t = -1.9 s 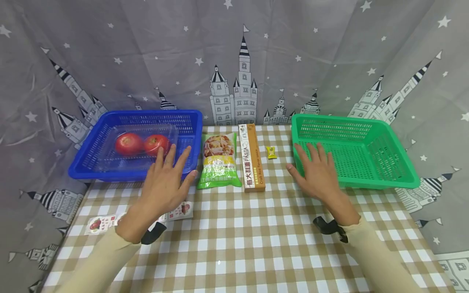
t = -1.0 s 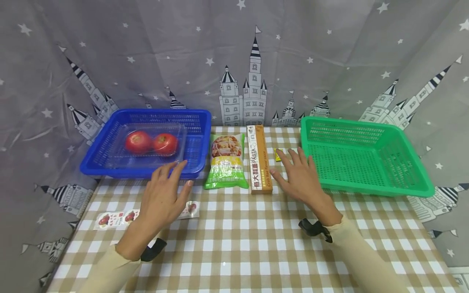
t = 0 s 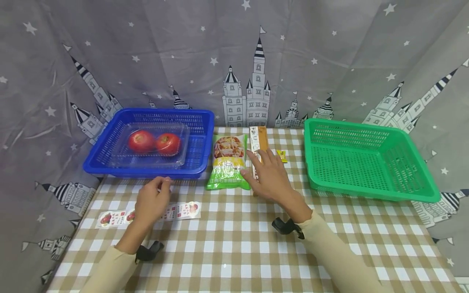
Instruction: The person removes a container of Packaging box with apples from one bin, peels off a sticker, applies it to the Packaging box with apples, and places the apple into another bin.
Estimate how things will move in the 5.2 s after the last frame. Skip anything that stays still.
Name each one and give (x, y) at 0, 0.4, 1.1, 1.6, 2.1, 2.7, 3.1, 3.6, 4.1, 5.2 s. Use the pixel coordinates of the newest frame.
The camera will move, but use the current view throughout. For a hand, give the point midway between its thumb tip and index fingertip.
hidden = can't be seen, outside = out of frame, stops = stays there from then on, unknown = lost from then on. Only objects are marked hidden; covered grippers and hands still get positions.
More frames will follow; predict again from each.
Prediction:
left hand: (162, 180) (157, 176) (152, 175) stops
right hand: (235, 161) (223, 161) (203, 161) (187, 159) (174, 157) (162, 154) (159, 150) (158, 144) (161, 144) (167, 141)

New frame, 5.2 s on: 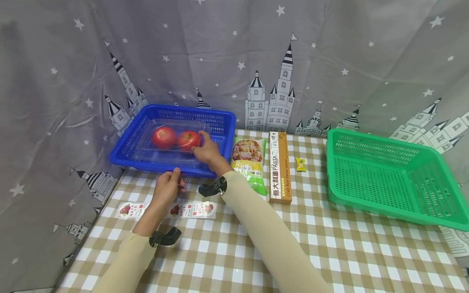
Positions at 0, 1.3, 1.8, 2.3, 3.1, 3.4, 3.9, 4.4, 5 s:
clear plastic box with two apples: (174, 140) (177, 139) (173, 137) (171, 132) (183, 133) (188, 137) (204, 143) (216, 152) (231, 165)
right hand: (188, 140) (193, 136) (194, 134) (196, 130) (213, 132) (220, 136) (237, 144) (249, 153) (266, 167)

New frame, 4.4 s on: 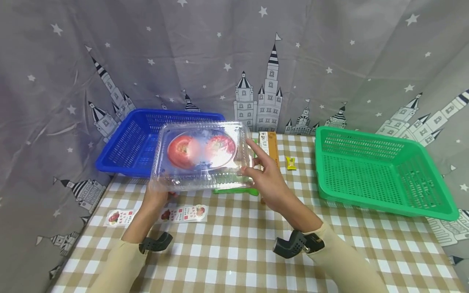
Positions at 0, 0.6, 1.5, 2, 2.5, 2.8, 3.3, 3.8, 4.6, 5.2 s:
clear plastic box with two apples: (203, 155) (218, 166) (251, 195) (254, 214) (256, 222) stops
white sticker backing strip: (161, 215) (161, 215) (161, 215) (161, 215) (161, 215) (161, 215) (161, 215) (161, 215) (161, 215) (148, 219)
left hand: (162, 177) (160, 177) (161, 179) (161, 178) (161, 179) (161, 179) (162, 177) (169, 191) (182, 208) (181, 209)
right hand: (236, 154) (253, 168) (286, 198) (287, 217) (288, 226) (288, 230) (288, 230) (288, 228) (291, 218) (286, 200)

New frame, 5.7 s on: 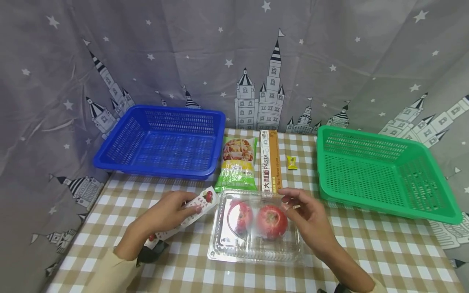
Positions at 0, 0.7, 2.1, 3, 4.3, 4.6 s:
white sticker backing strip: (182, 223) (204, 242) (212, 232) (210, 226) (167, 223) (172, 224)
white and red fruit sticker: (206, 199) (237, 217) (244, 221) (243, 222) (261, 217) (278, 212)
left hand: (192, 208) (215, 226) (218, 224) (216, 220) (173, 215) (176, 217)
right hand: (272, 199) (231, 211) (242, 211) (245, 216) (262, 212) (264, 210)

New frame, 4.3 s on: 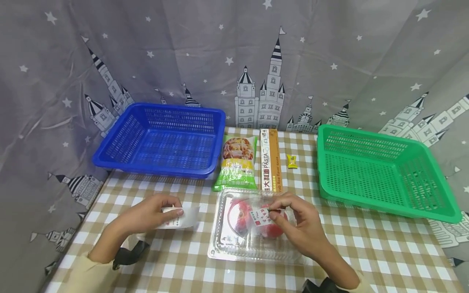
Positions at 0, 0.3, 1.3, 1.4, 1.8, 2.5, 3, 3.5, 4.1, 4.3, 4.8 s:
white sticker backing strip: (167, 222) (172, 224) (186, 204) (202, 205) (154, 219) stops
white and red fruit sticker: (262, 216) (278, 211) (272, 215) (272, 215) (268, 213) (261, 217) stops
left hand: (173, 214) (176, 216) (190, 202) (192, 203) (204, 212) (211, 214) (211, 215) (212, 215) (216, 221) stops
right hand: (262, 212) (265, 210) (264, 207) (264, 207) (263, 205) (257, 207) (253, 208) (252, 209) (247, 217) stops

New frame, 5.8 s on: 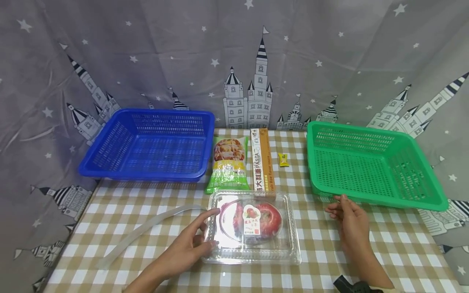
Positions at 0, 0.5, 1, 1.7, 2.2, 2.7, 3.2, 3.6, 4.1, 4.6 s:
clear plastic box with two apples: (251, 227) (251, 226) (252, 226) (260, 219) (278, 196) (307, 175) (339, 161) (360, 159) (366, 162) (361, 167)
white and red fruit sticker: (251, 220) (252, 220) (252, 219) (258, 212) (276, 190) (304, 168) (337, 153) (360, 150) (369, 155) (365, 160)
left hand: (210, 227) (209, 227) (209, 227) (213, 219) (228, 195) (256, 173) (290, 156) (316, 150) (331, 151) (332, 157)
right hand: (327, 195) (341, 195) (341, 198) stops

